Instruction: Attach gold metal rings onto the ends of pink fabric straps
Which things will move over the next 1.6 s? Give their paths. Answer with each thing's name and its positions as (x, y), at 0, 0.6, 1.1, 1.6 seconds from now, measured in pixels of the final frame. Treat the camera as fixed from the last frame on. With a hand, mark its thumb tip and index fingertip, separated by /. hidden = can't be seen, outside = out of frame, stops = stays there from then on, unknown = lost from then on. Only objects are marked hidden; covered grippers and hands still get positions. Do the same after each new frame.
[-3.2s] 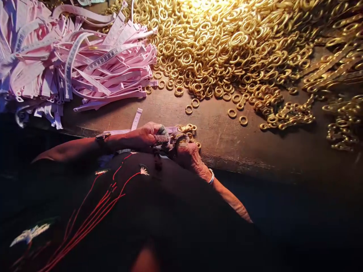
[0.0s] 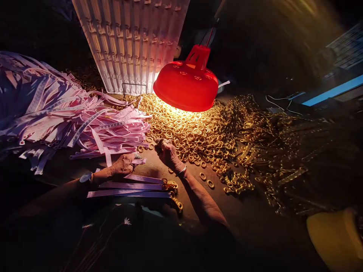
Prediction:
pink fabric strap: (122, 161) (116, 156) (136, 166) (143, 169)
gold metal ring: hidden (178, 115) (160, 147) hidden
left hand: (136, 166)/(136, 166) (139, 148)/(138, 147) (154, 154)/(151, 154) (157, 161)/(156, 160)
right hand: (157, 147)/(155, 146) (176, 120)/(174, 118) (161, 149)/(159, 146) unknown

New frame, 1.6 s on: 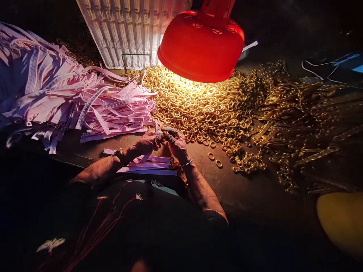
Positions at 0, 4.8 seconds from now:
pink fabric strap: (150, 150) (127, 172)
left hand: (164, 141)/(163, 140) (164, 181)/(156, 184)

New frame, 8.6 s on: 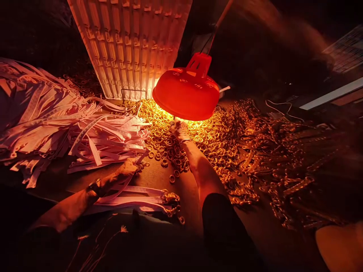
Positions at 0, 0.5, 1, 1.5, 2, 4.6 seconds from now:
pink fabric strap: (129, 175) (131, 175) (138, 179) (135, 183) (136, 180) (124, 217)
gold metal ring: hidden hidden hidden (158, 163) (158, 165) (160, 206)
left hand: (148, 168)/(144, 167) (149, 168)/(148, 165) (157, 166)/(157, 164) (152, 168)/(152, 166) (156, 170)/(148, 173) (159, 211)/(150, 212)

